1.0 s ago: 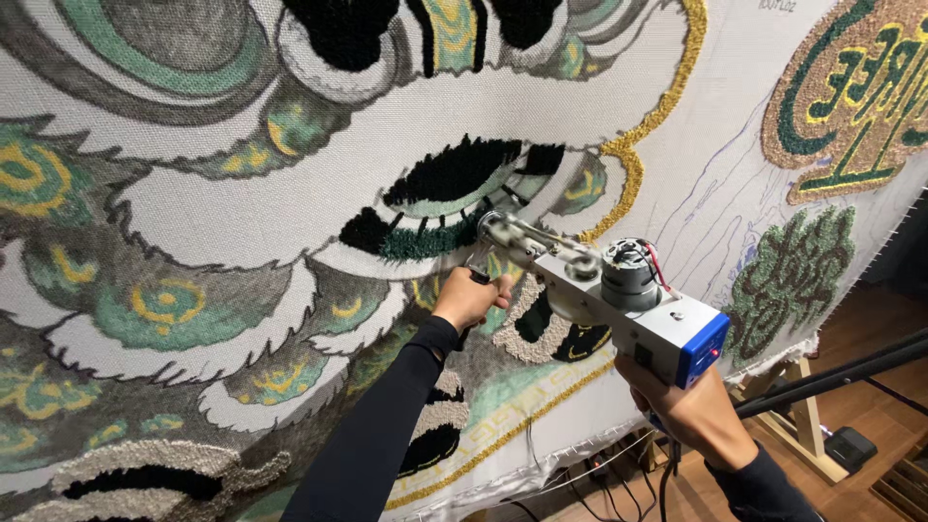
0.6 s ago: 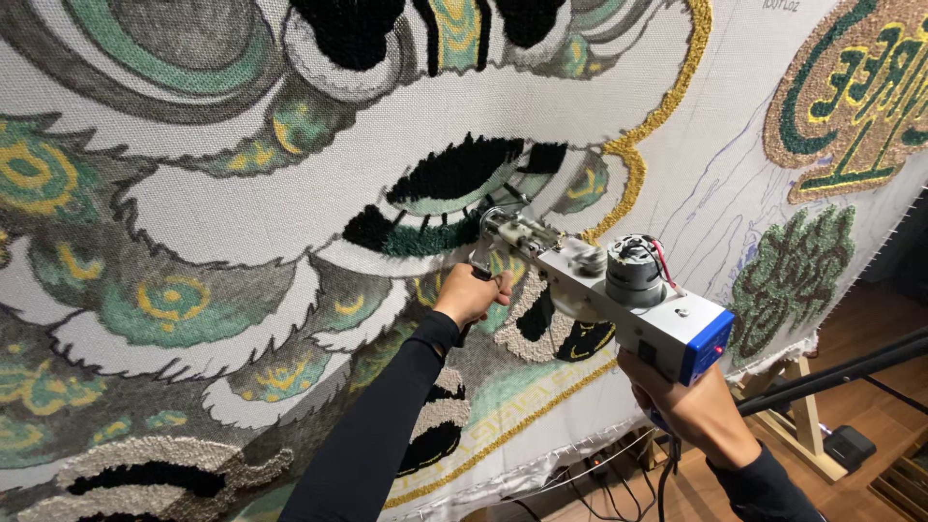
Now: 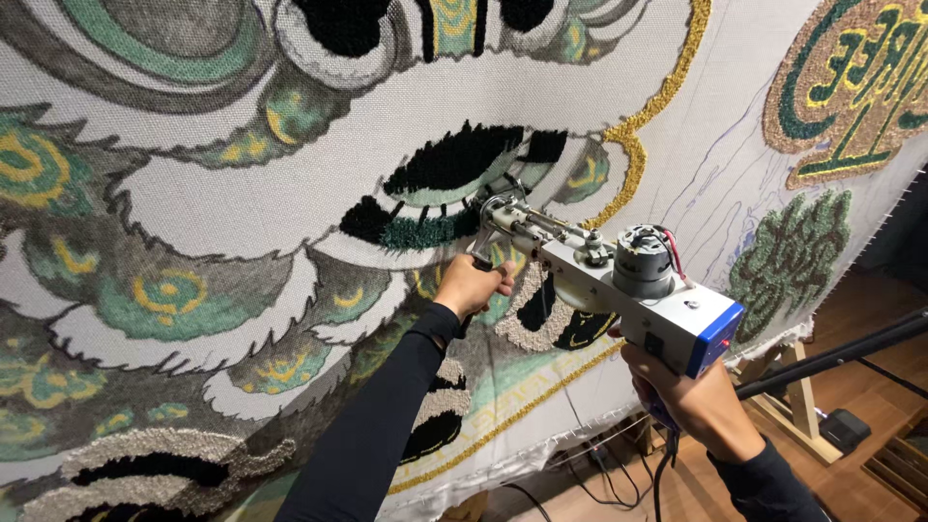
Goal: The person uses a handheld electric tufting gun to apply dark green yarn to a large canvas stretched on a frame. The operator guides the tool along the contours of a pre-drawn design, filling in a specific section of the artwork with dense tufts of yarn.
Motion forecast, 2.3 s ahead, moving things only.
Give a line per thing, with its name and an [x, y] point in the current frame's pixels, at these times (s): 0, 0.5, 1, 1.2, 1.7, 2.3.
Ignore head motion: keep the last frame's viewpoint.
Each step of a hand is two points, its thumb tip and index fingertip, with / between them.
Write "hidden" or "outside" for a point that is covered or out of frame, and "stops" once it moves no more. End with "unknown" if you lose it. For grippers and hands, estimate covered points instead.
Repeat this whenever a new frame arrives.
silver and blue tufting gun: [628, 287] [685, 296] [754, 321] [730, 322] [526, 345] [521, 343]
left hand: [513, 263]/[502, 281] [565, 286]/[577, 291] [602, 303]/[616, 300] [593, 312]/[602, 309] [469, 392]/[474, 373] [461, 390]/[457, 384]
right hand: [633, 355]/[638, 365] [729, 364]/[689, 350] [822, 405]/[736, 382] [800, 389]/[718, 383] [575, 292]/[585, 236] [537, 238]/[511, 196]

